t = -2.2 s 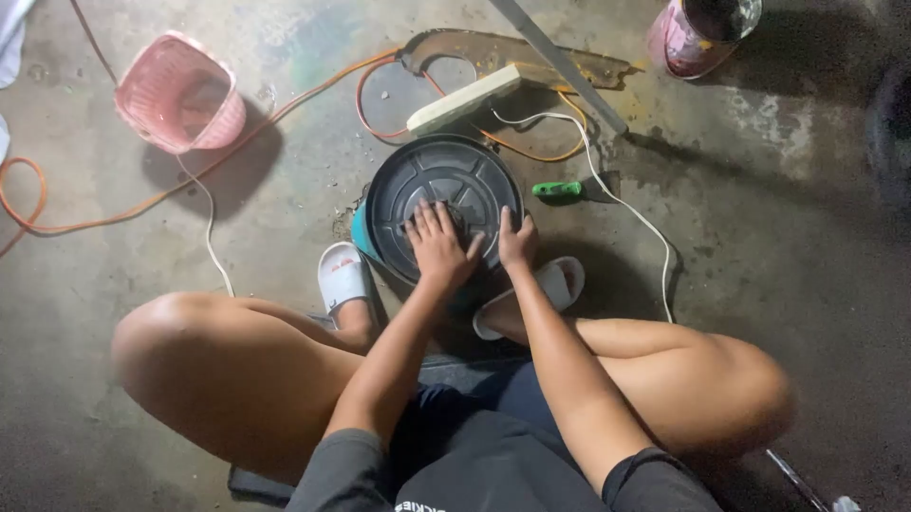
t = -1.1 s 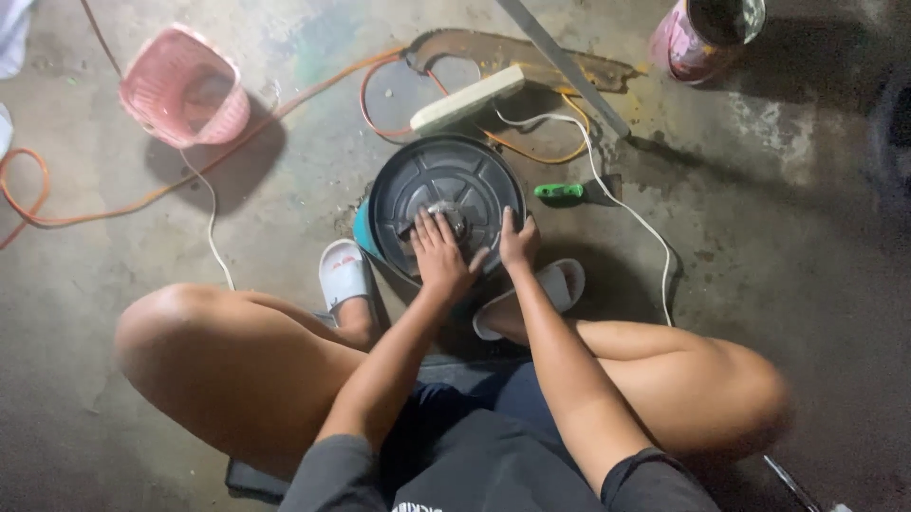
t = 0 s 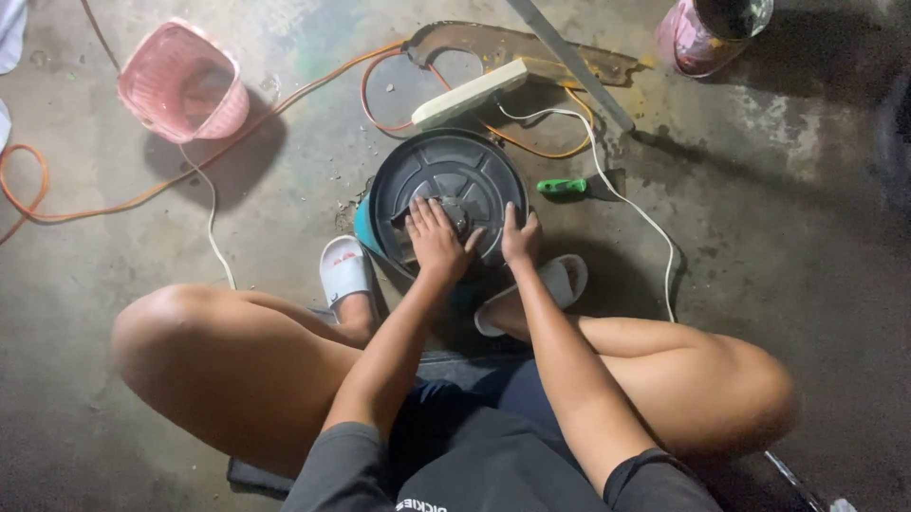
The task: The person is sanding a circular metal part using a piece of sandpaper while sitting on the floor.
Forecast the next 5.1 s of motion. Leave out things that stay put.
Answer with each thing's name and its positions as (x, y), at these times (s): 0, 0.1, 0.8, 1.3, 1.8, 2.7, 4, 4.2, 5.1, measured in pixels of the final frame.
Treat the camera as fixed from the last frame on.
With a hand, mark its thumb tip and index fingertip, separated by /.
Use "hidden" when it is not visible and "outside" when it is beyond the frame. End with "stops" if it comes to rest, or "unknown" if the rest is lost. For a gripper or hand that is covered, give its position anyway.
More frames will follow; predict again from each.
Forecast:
left hand: (485, 235)/(430, 200) (483, 241)/(430, 202) (478, 258)/(434, 207) (479, 249)/(432, 202) (474, 247)/(431, 200) (472, 254)/(431, 206) (490, 247)/(436, 205) (493, 253)/(439, 209) (499, 256)/(442, 210)

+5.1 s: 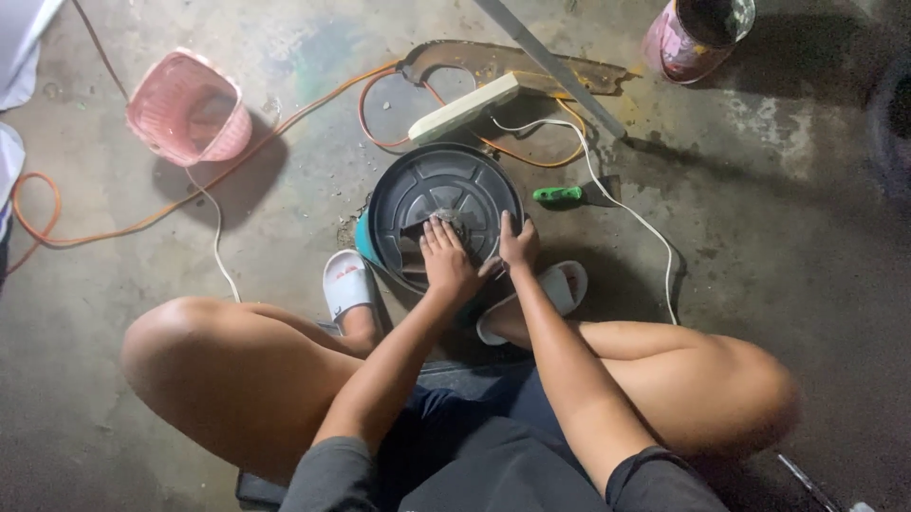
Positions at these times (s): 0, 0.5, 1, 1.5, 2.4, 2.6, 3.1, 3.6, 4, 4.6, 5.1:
left hand: (498, 265)/(441, 221) (493, 248)/(439, 210) (491, 253)/(445, 214) (493, 260)/(463, 214) (502, 270)/(458, 224) (494, 257)/(454, 217) (504, 271)/(459, 227) (496, 262)/(458, 215) (502, 274)/(470, 224) (499, 261)/(452, 215) (488, 251)/(439, 215)

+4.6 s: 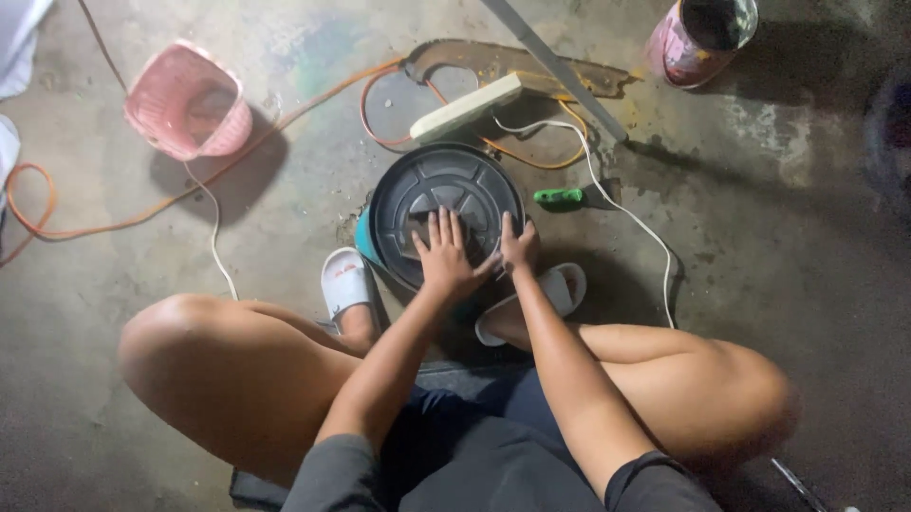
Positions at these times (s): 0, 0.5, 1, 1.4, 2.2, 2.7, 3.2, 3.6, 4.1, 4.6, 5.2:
left hand: (500, 260)/(453, 214) (489, 250)/(440, 214) (494, 256)/(443, 218) (483, 245)/(433, 213) (489, 256)/(439, 218) (456, 246)/(447, 227) (461, 239)/(454, 218) (471, 249)/(448, 215) (489, 265)/(450, 221) (494, 263)/(451, 217) (498, 265)/(448, 220)

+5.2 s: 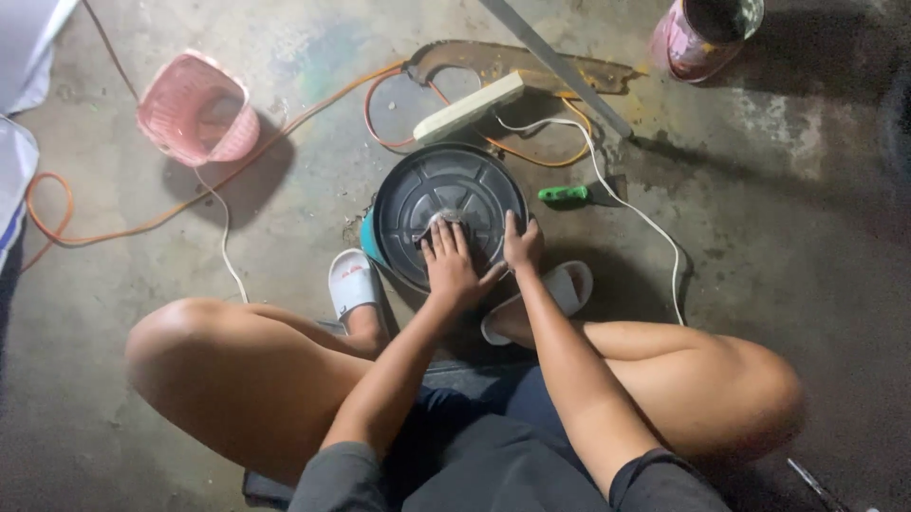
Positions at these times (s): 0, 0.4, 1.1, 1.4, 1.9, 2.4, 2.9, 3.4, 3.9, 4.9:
dark sandpaper piece: (443, 242) (441, 233) (442, 228) (447, 231) (447, 238) (447, 220) (450, 221) (448, 213) (449, 208) (448, 189)
left hand: (504, 264)/(453, 219) (499, 254)/(450, 213) (495, 249)/(449, 208) (501, 254)/(458, 214) (496, 265)/(460, 221) (499, 245)/(460, 203) (500, 248)/(464, 205) (495, 231)/(461, 195) (500, 233)/(463, 192) (494, 203)/(458, 168)

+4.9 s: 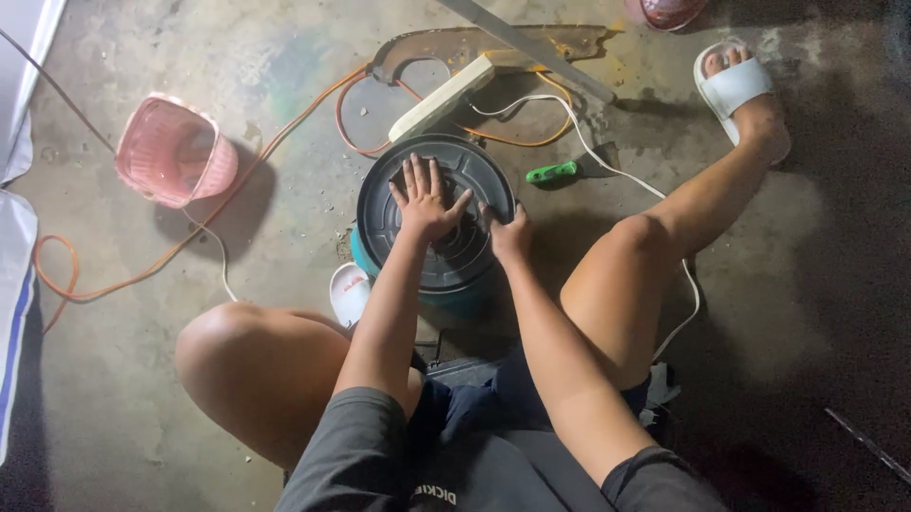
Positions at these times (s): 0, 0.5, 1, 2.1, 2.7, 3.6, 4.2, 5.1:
dark sandpaper piece: (423, 185) (431, 204) (436, 217) (437, 218) (427, 197) (430, 221) (424, 208) (423, 207)
left hand: (470, 191)/(431, 161) (480, 218)/(442, 182) (488, 239)/(451, 197) (485, 240)/(455, 201) (465, 205)/(438, 174) (483, 239)/(446, 202) (479, 222)/(438, 188) (475, 220)/(434, 185)
right hand: (478, 204)/(507, 206) (479, 200)/(503, 206) (478, 196)/(505, 199) (478, 199)/(507, 198) (479, 202)/(509, 203) (475, 186)/(507, 185) (471, 195)/(499, 196) (470, 184)/(493, 189)

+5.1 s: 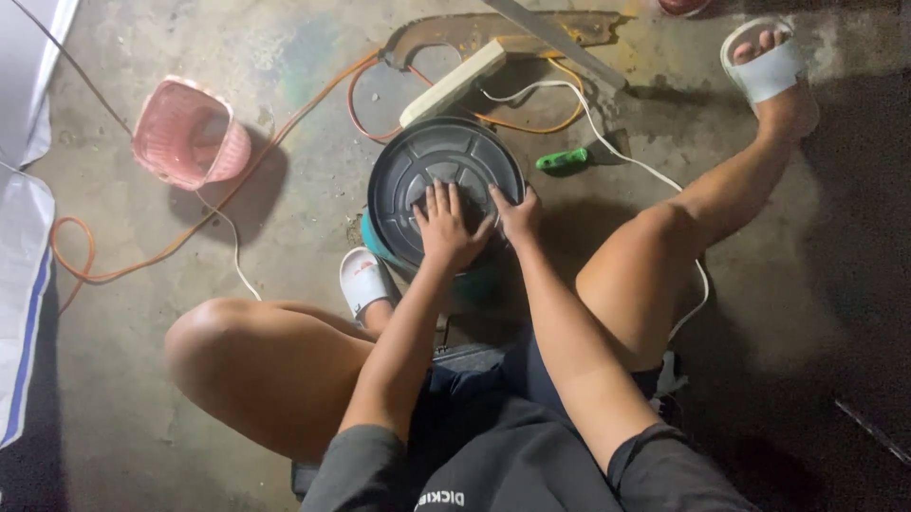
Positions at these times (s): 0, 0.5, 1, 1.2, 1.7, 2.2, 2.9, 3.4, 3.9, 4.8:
dark sandpaper piece: (440, 208) (443, 217) (438, 210) (445, 221) (442, 217) (433, 214) (427, 224) (426, 225) (434, 231) (434, 232)
left hand: (493, 221)/(451, 185) (500, 242)/(454, 199) (490, 232)/(448, 188) (501, 249)/(458, 200) (500, 244)/(456, 197) (482, 223)/(440, 192) (486, 231)/(433, 205) (484, 227)/(430, 205) (494, 242)/(441, 215) (495, 246)/(442, 215)

